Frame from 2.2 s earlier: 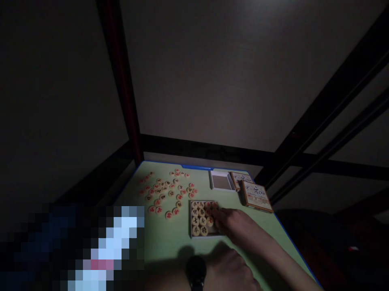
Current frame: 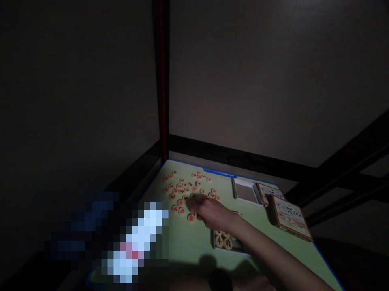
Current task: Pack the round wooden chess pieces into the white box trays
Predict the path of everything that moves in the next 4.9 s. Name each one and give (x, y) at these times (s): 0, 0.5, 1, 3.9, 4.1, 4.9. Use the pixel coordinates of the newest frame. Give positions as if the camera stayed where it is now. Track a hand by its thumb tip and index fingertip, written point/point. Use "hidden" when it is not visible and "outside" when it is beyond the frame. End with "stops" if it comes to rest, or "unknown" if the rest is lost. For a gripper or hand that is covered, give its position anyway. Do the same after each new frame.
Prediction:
round wooden chess piece: (199, 216) (202, 200) (231, 222) (244, 246) (244, 246) hidden
round wooden chess piece: (201, 208) (201, 208) (201, 208) (197, 202) (231, 229) (236, 244)
right hand: (202, 216)/(194, 215) (209, 200)/(200, 200) (233, 226)/(225, 223) (196, 210)/(195, 206) (235, 231)/(227, 235) (254, 254)/(246, 263)

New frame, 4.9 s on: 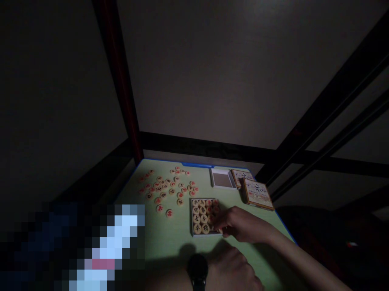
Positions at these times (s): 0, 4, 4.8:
round wooden chess piece: (169, 213) (221, 219) hidden
right hand: (229, 232)/(223, 241) (224, 222)/(217, 221) (212, 234)/(209, 223)

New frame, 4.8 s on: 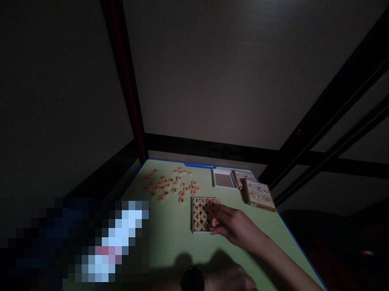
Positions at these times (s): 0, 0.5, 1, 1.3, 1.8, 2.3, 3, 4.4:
printed chess box lid: (260, 195) (260, 195) (260, 195) (257, 192) (243, 204) (218, 213) (218, 219) (221, 222)
right hand: (211, 231)/(209, 221) (211, 236)/(206, 217) (226, 203)/(226, 201) (246, 194)/(254, 184) (238, 208)/(238, 194) (207, 212)/(208, 204) (219, 228)/(218, 211) (234, 196)/(227, 187)

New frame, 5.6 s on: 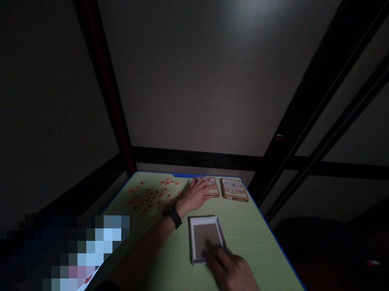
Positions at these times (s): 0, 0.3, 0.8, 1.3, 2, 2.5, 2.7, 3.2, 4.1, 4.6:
white box tray: (206, 238) (195, 237) (180, 239) (171, 235) stops
left hand: (210, 196)/(216, 186) (196, 215)/(200, 207) (190, 222)/(195, 217) (165, 209)/(169, 207) (175, 209)/(176, 208) (190, 220)/(189, 222) (192, 221)/(190, 224) (189, 223)/(187, 221) (190, 225)/(189, 223) (197, 235)/(196, 233)
right hand: (212, 261)/(204, 256) (195, 260)/(197, 263) (194, 207)/(192, 210) (170, 192)/(164, 193) (176, 179)/(172, 177) (163, 187)/(162, 187) (161, 181)/(159, 183) (131, 196)/(129, 197) (166, 185)/(163, 189) (180, 192)/(183, 197)

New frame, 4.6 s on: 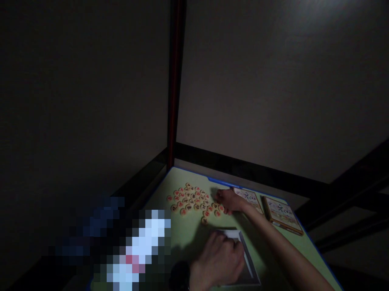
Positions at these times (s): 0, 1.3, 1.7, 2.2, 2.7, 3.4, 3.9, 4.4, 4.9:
round wooden chess piece: hidden hidden hidden hidden hidden hidden (196, 185) (209, 195) hidden
left hand: (240, 259)/(236, 254) (205, 218)/(206, 222) (197, 217)/(199, 219) (198, 222)/(201, 225) (211, 237)/(214, 243) (213, 241)/(216, 242) (213, 241)/(216, 240) (203, 221)/(205, 211) (230, 230)/(222, 229)
right hand: (215, 199)/(218, 205) (213, 216)/(215, 211) (219, 228)/(218, 224) (220, 219)/(216, 221) (208, 195)/(203, 193) (209, 194)/(203, 190) (198, 188)/(194, 189) (210, 198)/(205, 192) (227, 236)/(221, 227)

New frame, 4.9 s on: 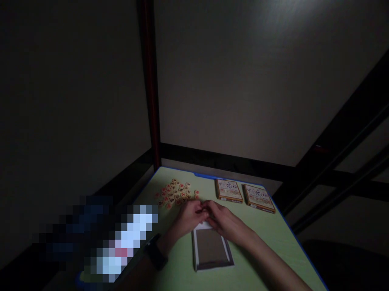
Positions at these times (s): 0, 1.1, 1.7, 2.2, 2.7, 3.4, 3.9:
round wooden chess piece: hidden (194, 206) (193, 208) (201, 211) (196, 226) stops
left hand: (210, 214)/(205, 215) (196, 209)/(197, 206) (198, 206)/(198, 206) (203, 204)/(201, 209) unknown
right hand: (207, 219)/(202, 212) (196, 235)/(193, 227) (198, 230)/(198, 229) (202, 217)/(202, 211) (198, 229)/(194, 223) (199, 231)/(196, 228) (200, 231)/(192, 221)

